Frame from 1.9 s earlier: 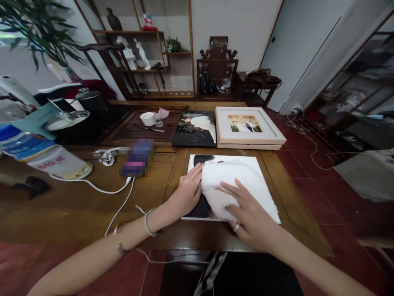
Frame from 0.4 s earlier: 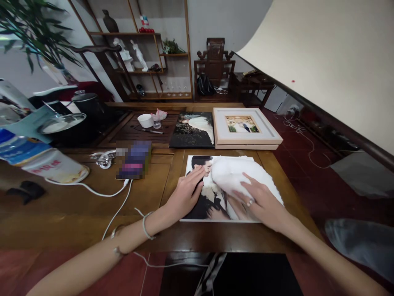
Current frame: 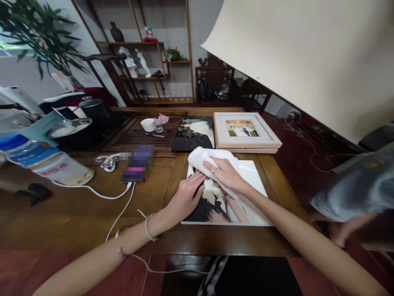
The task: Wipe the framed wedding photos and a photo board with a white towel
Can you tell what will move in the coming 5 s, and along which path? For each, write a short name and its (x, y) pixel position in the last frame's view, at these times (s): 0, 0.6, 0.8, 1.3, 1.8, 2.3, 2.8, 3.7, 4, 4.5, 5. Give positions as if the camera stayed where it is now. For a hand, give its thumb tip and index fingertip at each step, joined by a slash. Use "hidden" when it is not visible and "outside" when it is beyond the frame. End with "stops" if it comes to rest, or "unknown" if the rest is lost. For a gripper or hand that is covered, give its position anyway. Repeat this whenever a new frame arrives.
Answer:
white towel: (213, 163) (262, 191) (257, 217) (253, 166) (251, 199) (255, 184) (247, 174) (242, 172) (242, 173) (237, 187) (239, 194)
right hand: (204, 162)/(204, 170) (259, 209)/(255, 213) (258, 242)/(252, 246) (248, 170)/(249, 177) (257, 224)/(256, 230) (250, 200)/(252, 208) (244, 187)/(248, 194) (236, 184)/(236, 190) (232, 185)/(231, 190) (231, 201)/(227, 202) (233, 216)/(227, 216)

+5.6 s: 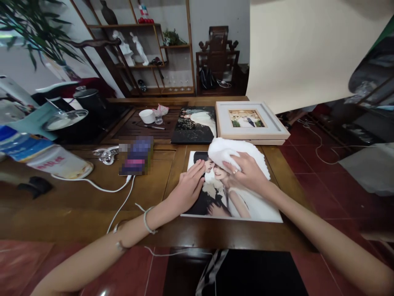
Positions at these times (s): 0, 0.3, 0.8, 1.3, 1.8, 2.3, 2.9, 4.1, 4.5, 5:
white towel: (238, 157) (239, 194) (251, 161) (222, 208) (242, 163) (233, 157) (255, 212) (261, 191) (256, 161) (260, 204)
left hand: (203, 178)/(209, 165) (202, 178)/(209, 165) (204, 178)/(209, 166) (195, 167)/(201, 157) (205, 179)/(210, 167) stops
right hand: (225, 163)/(226, 170) (232, 216)/(225, 215) (238, 167)/(236, 171) (222, 249)/(213, 244) (230, 165)/(231, 175) (225, 155)/(230, 166) (257, 236)/(254, 244) (260, 206)/(263, 217) (254, 159)/(262, 171) (259, 226)/(261, 235)

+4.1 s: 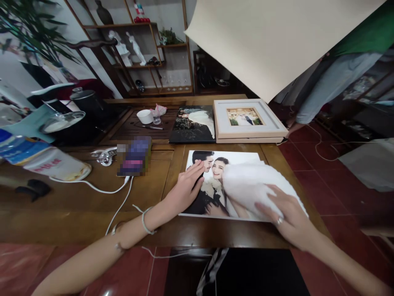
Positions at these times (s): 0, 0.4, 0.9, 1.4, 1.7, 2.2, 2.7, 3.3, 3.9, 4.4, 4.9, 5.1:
white towel: (260, 189) (255, 159) (259, 202) (252, 159) (252, 206) (251, 157) (253, 207) (243, 171) (238, 160) (241, 204) (242, 158) (233, 168)
left hand: (203, 178)/(209, 167) (203, 178)/(209, 166) (202, 179)/(209, 167) (202, 178)/(208, 165) (201, 179)/(208, 165) (202, 178)/(208, 165) (202, 179)/(209, 165) (202, 179)/(209, 165) (201, 179)/(209, 166) (201, 179)/(208, 165) (203, 177)/(208, 165) (195, 169)/(200, 155)
right hand: (259, 204)/(262, 214) (253, 157)/(260, 168) (258, 224)/(260, 233) (247, 158)/(254, 168) (255, 230)/(250, 231) (245, 155)/(255, 166) (251, 232)/(249, 239) (232, 180)/(234, 187) (227, 164)/(232, 175) (236, 225)/(230, 227) (230, 161)/(231, 171) (216, 182)/(210, 181)

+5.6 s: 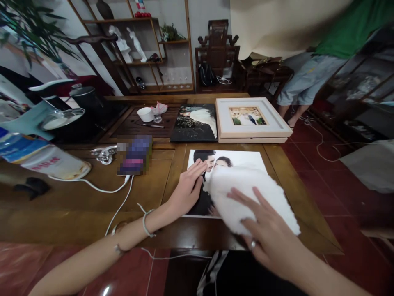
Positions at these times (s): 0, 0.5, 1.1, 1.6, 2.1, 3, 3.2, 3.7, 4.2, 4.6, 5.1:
white towel: (251, 200) (227, 171) (244, 170) (235, 158) (258, 184) (263, 186) (263, 228) (250, 154) (249, 207) (234, 155) (252, 220)
left hand: (202, 175)/(210, 164) (194, 167)/(201, 153) (206, 180)/(213, 166) (206, 180)/(214, 169) (205, 180)/(210, 166) stops
right hand: (247, 231)/(239, 231) (219, 200)/(208, 193) (245, 192)/(224, 183) (231, 173)/(216, 167) (263, 216)/(246, 214) (267, 218)/(249, 215) (274, 268)/(257, 270) (251, 177)/(234, 173) (250, 242)/(238, 240) (233, 176)/(216, 169) (241, 256)/(238, 257)

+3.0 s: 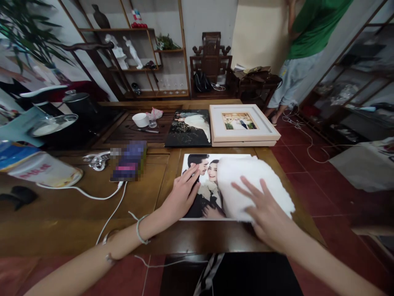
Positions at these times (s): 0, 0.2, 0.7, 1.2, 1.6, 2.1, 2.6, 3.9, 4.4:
white towel: (254, 187) (254, 228) (241, 158) (242, 208) (227, 159) (244, 221) (225, 160) (232, 225) (234, 168)
left hand: (199, 183)/(204, 169) (199, 184)/(204, 169) (199, 183)/(204, 169) (198, 184)/(204, 169) (199, 183)/(205, 169) (198, 184)/(205, 169) (198, 183)/(205, 170) (200, 183)/(200, 162) (204, 187)/(207, 171)
right hand: (258, 218)/(241, 216) (265, 267)/(249, 270) (243, 179)/(227, 176) (242, 243)/(231, 242) (226, 179)/(210, 172) (233, 257)/(231, 259) (223, 178)/(209, 172) (230, 260)/(223, 267) (231, 184)/(214, 179)

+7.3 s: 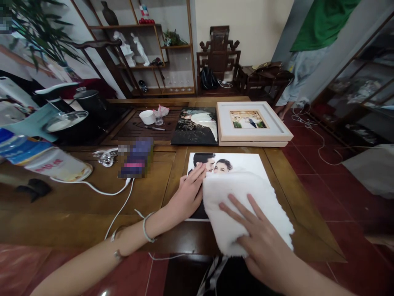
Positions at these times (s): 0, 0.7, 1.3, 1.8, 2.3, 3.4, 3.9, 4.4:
white towel: (246, 211) (246, 208) (252, 166) (251, 217) (257, 209) (368, 216) (278, 190) (265, 178)
white wedding photo board: (228, 186) (228, 186) (228, 186) (228, 186) (228, 186) (228, 188) (224, 196) (222, 190)
left hand: (202, 186)/(211, 169) (203, 183)/(211, 168) (204, 181)/(209, 166) (197, 172)/(198, 157) (184, 170)/(183, 159) (189, 179)/(192, 180) (196, 177)/(197, 177) (195, 179)/(181, 187)
right hand: (251, 249)/(236, 248) (242, 242)/(230, 242) (240, 182)/(230, 175) (265, 257)/(245, 257) (236, 242)/(235, 240) (359, 222)/(381, 209) (280, 212)/(274, 224) (266, 202)/(252, 201)

